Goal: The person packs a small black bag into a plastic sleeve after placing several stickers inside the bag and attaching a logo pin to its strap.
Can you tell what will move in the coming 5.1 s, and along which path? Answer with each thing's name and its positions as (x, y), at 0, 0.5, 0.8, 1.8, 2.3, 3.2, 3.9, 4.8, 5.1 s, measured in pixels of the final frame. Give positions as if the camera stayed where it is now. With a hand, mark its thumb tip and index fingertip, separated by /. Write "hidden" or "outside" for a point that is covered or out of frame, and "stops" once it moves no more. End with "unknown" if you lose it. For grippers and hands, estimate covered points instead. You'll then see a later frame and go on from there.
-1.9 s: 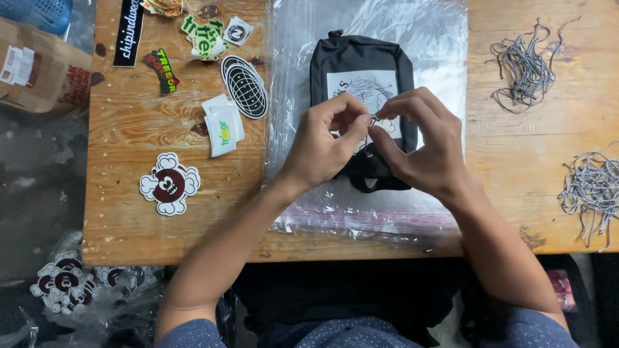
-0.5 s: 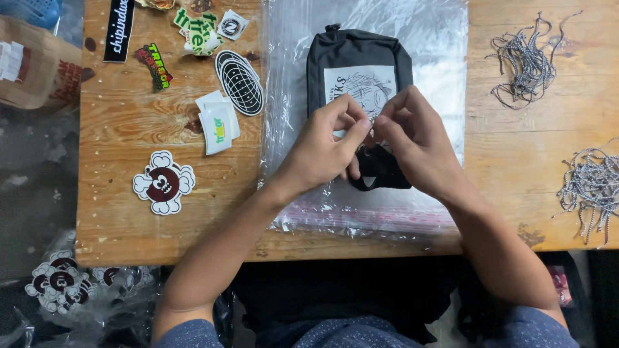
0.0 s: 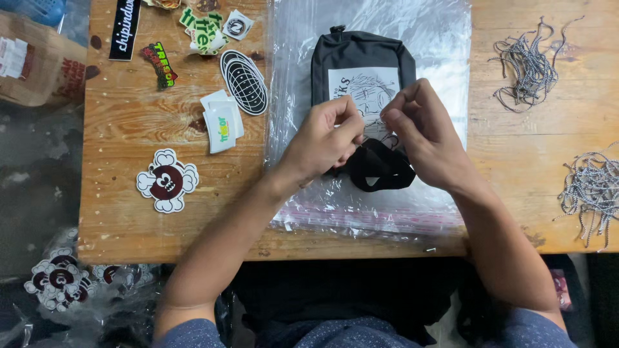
black pouch with white Shanks print: (363, 101) (363, 101) (363, 101) (369, 109) (365, 99) (470, 213) (485, 286) (466, 247) (433, 180)
skull and crossbones tag: (389, 141) (380, 143) (374, 132) (360, 117) (359, 113) (484, 248) (523, 322) (487, 268) (446, 193)
black-and-white tag string: (375, 126) (372, 171) (373, 173) (362, 156) (366, 157) (474, 279) (525, 347) (465, 277) (431, 209)
clear plastic sleeve: (368, 121) (368, 121) (368, 121) (368, 121) (368, 121) (368, 121) (370, 119) (389, 134) (396, 145)
left hand: (364, 121)/(361, 135) (361, 131)/(358, 137) (357, 142)/(361, 133) (349, 106)/(333, 85) (349, 94)/(315, 79) (382, 203)/(365, 195) (350, 203)/(334, 204) (384, 179)/(382, 192) (415, 208)/(412, 212)
right hand: (390, 111)/(391, 110) (384, 116)/(402, 100) (378, 142)/(391, 111) (379, 184)/(389, 187) (385, 110)/(431, 93) (485, 240)/(503, 209) (518, 297)/(513, 255) (462, 231)/(472, 240) (427, 171)/(435, 186)

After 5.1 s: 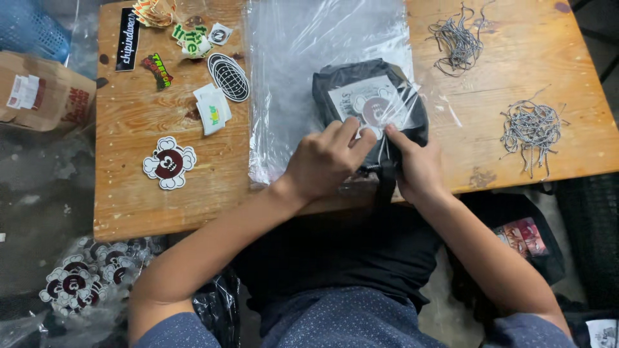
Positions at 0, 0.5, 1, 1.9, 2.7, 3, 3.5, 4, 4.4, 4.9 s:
black pouch with white Shanks print: (370, 111) (360, 66) (353, 65) (336, 59) (337, 61) (338, 64) (340, 64) stops
skull and crossbones tag: (375, 111) (364, 67) (354, 62) (337, 64) (338, 66) (339, 68) (344, 70) (347, 70) stops
left hand: (357, 130)/(359, 139) (337, 142)/(337, 135) (301, 161)/(294, 147) (296, 185)/(283, 151) (330, 89)/(307, 46) (331, 88)/(307, 48) (325, 85)/(307, 48) (211, 75)/(214, 67) (132, 110)/(136, 93) (144, 109)/(150, 96)
right hand: (375, 118)/(385, 132) (361, 100)/(371, 99) (373, 103)/(381, 108) (388, 171)/(394, 181) (330, 80)/(341, 37) (329, 81)/(341, 39) (350, 52)/(338, 43) (257, 55)/(256, 42) (165, 82)/(155, 83) (202, 132)/(193, 93)

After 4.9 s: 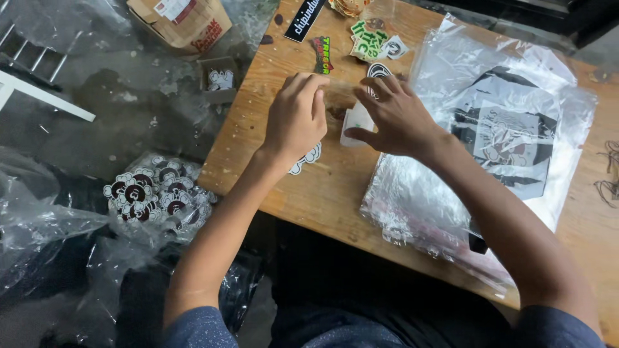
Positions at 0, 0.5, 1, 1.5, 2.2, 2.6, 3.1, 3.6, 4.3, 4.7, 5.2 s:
clear plastic sleeve: (481, 150) (481, 150) (481, 150) (491, 160) (513, 166) (514, 168) (505, 166) (506, 167) (518, 172) (513, 169) (517, 156)
white sticker with green logo: (357, 126) (364, 118) (510, 172) (545, 286) (555, 163) (567, 179) stops
left hand: (317, 94)/(329, 85) (350, 113)/(361, 105) (482, 184)/(499, 170) (494, 205)/(522, 204) (518, 208)/(538, 208) (417, 210)/(467, 202) (380, 219)/(387, 212) (382, 229)/(389, 227) (387, 241)/(437, 220) (416, 222)/(451, 204) (421, 213)/(452, 200)
right hand: (345, 135)/(355, 95) (361, 148)/(360, 144) (499, 168)/(499, 168) (517, 288)/(513, 267) (476, 181)/(501, 143) (491, 257)/(505, 250) (562, 269)/(569, 272) (570, 292)/(552, 276) (594, 273)/(581, 265) (572, 280)/(580, 248) (578, 247)/(537, 234)

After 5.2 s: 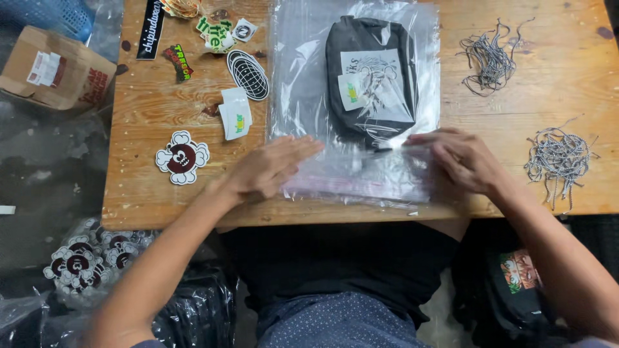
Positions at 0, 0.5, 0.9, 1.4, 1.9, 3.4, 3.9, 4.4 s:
black pouch with white Shanks print: (371, 80) (371, 80) (371, 80) (371, 80) (371, 80) (368, 76) (469, 89) (352, 164)
clear plastic sleeve: (354, 85) (356, 71) (354, 70) (354, 71) (353, 69) (352, 66) (476, 85) (356, 163)
left hand: (299, 170)/(326, 147) (292, 101)/(303, 112) (294, 95)/(284, 105) (299, 95)/(275, 88) (355, 146)/(347, 103) (332, 105)/(330, 93) (366, 90)/(346, 52) (282, 167)/(270, 142)
right hand: (436, 143)/(411, 146) (443, 91)/(430, 105) (420, 86)/(423, 98) (419, 95)/(437, 85) (389, 130)/(389, 98) (368, 129)/(364, 87) (534, 105)/(527, 84) (432, 149)/(402, 152)

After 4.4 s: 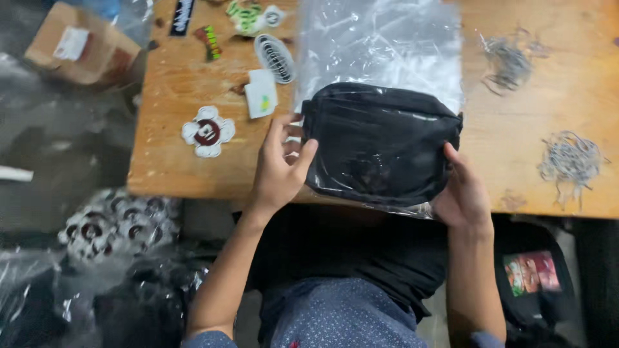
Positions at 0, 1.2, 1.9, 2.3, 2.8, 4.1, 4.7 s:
black pouch with white Shanks print: (381, 143) outside (130, 331) (115, 334) hidden hidden hidden
clear plastic sleeve: (381, 147) outside (109, 330) (88, 340) hidden hidden hidden
black pouch with colorful anime eyes print: (531, 273) (531, 273) (531, 273) (531, 273) (531, 273) (537, 278) outside
left hand: (312, 143)/(301, 119) outside (152, 332)/(117, 343) (134, 345)/outside (231, 191)/(223, 168) (528, 264)/(535, 234) (593, 265)/(577, 234)
right hand: (454, 141)/(424, 142) (89, 323)/(60, 304) (133, 312)/(111, 292) (111, 324)/(81, 302) (248, 187)/(241, 172) (535, 320)/(541, 330) outside

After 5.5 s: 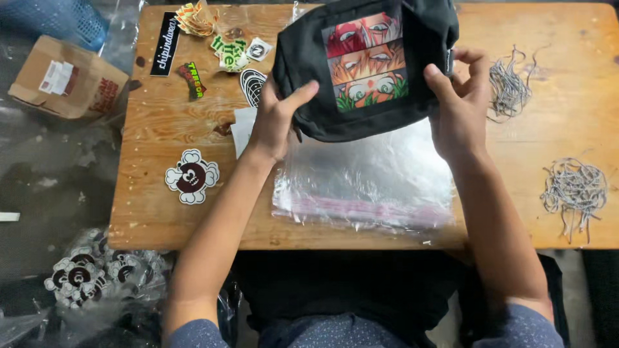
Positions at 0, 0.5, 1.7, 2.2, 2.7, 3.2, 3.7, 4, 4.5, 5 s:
black pouch with colorful anime eyes print: (366, 64) (356, 163) (358, 169) (358, 178) (356, 184) (437, 75) (346, 79) (360, 118) (361, 122) (351, 118)
left hand: (317, 84)/(313, 63) (344, 108)/(345, 119) (339, 124)/(328, 145) (350, 123)/(348, 150) (347, 123)/(346, 154) (279, 117)/(350, 99) (324, 118)/(325, 104) (322, 149)/(330, 126) (331, 122)/(309, 101) (472, 149)/(465, 137)
right hand: (431, 68)/(455, 60) (397, 118)/(409, 95) (366, 140)/(385, 92) (375, 128)/(369, 134) (377, 134)/(379, 132) (512, 74)/(480, 68) (437, 98)/(441, 88) (401, 126)/(408, 125) (401, 129)/(414, 130) (572, 131)/(572, 139)

